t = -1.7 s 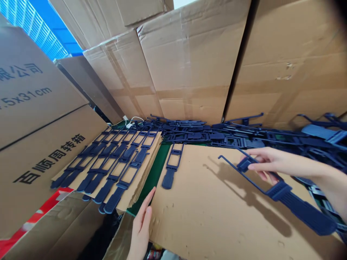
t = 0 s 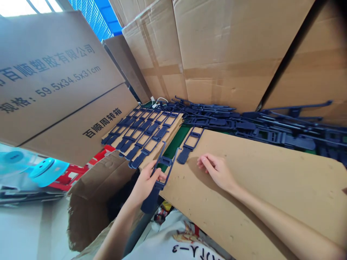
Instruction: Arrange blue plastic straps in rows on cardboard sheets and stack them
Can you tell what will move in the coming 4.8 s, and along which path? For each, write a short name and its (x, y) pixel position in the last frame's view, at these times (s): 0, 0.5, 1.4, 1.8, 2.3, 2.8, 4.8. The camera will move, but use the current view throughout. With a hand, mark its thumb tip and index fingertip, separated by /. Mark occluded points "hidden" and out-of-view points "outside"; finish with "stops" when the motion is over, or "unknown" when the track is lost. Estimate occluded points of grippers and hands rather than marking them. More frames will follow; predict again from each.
blue plastic strap: (158, 183) (172, 183) (172, 174) (173, 173) (180, 171) (183, 169) (183, 169)
left hand: (164, 168)/(165, 162) (173, 172)/(179, 158) (181, 171)/(182, 160) (180, 170)/(181, 160) (187, 172)/(190, 157) (201, 148)/(204, 141) (188, 157)/(193, 144)
right hand: (203, 158)/(199, 164) (201, 159)/(199, 167) (202, 159)/(199, 167) (202, 159)/(199, 167) (203, 155)/(200, 163) (216, 142)/(212, 148) unknown

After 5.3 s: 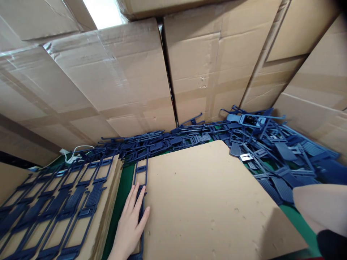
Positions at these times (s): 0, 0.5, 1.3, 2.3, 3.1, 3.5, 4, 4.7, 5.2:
blue plastic strap: (243, 118) (243, 118) (244, 125) (163, 186) (161, 183) stops
blue plastic strap: hidden hidden hidden (216, 145) (216, 145) (216, 145) (217, 142) (214, 171) (188, 237)

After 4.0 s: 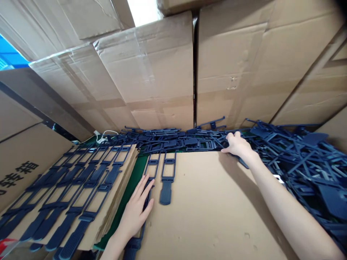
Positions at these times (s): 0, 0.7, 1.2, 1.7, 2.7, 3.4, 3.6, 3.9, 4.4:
blue plastic strap: (236, 152) (228, 186) (182, 247) (177, 248) outside (154, 254) stops
left hand: (151, 198)/(155, 180) (153, 200)/(155, 183) (151, 200)/(154, 182) (151, 201)/(154, 182) (152, 200)/(153, 183) (158, 206)/(160, 188) (159, 206)/(161, 188) (160, 205)/(161, 188) (160, 203)/(161, 185)
right hand: (223, 150)/(228, 140) (212, 176)/(210, 155) (179, 213)/(187, 198) (184, 207)/(186, 205) (159, 209)/(165, 206) (170, 185)/(173, 186) (172, 191)/(175, 190) (174, 194)/(175, 191) (174, 190)/(177, 188)

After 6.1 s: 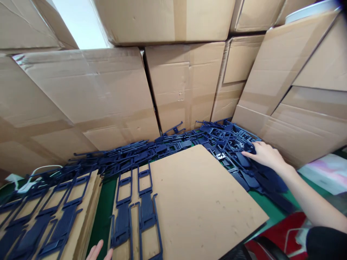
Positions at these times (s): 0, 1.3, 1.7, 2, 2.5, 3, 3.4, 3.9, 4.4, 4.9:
blue plastic strap: hidden (274, 156) (287, 164) (221, 172) (184, 177) (188, 181) (189, 185) (181, 199) (172, 205) (171, 199)
blue plastic strap: hidden (278, 159) (292, 166) (222, 165) (191, 163) (195, 165) (196, 168) (194, 170) (194, 171) (195, 164)
right hand: (242, 149)/(252, 144) (259, 145)/(260, 142) (269, 139)/(271, 132) (214, 145)/(212, 142) (183, 154)/(181, 153) (186, 155)/(185, 157) (187, 157)/(186, 161) (186, 159)/(190, 165) (187, 160)/(189, 167) (190, 151)/(192, 158)

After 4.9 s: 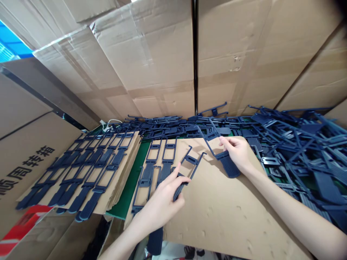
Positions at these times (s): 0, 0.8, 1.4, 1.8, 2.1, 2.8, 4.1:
blue plastic strap: (184, 176) (198, 170) (191, 160) stops
blue plastic strap: (222, 154) (223, 153) (223, 153) (223, 154) (223, 154) (222, 155) (212, 215)
left hand: (178, 195)/(190, 181) (201, 199)/(209, 169) (197, 181)/(198, 160) (195, 180)/(196, 159) (193, 180)/(195, 159) (192, 183)/(195, 160) (126, 213)/(132, 199)
right hand: (221, 138)/(222, 147) (223, 137)/(223, 146) (224, 138)/(223, 146) (223, 138)/(223, 146) (223, 138)/(222, 147) (220, 140)/(219, 146) (221, 200)/(217, 202)

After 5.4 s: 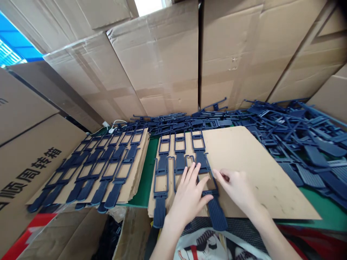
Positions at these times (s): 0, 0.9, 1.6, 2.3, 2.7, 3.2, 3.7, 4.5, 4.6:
left hand: (211, 197)/(210, 178) (191, 181)/(194, 165) (195, 182)/(196, 165) unknown
right hand: (215, 170)/(225, 186) (201, 176)/(195, 166) (200, 163)/(197, 151) (197, 158)/(192, 151) (197, 158)/(192, 151) (198, 156)/(193, 150) (199, 155)/(195, 153) stops

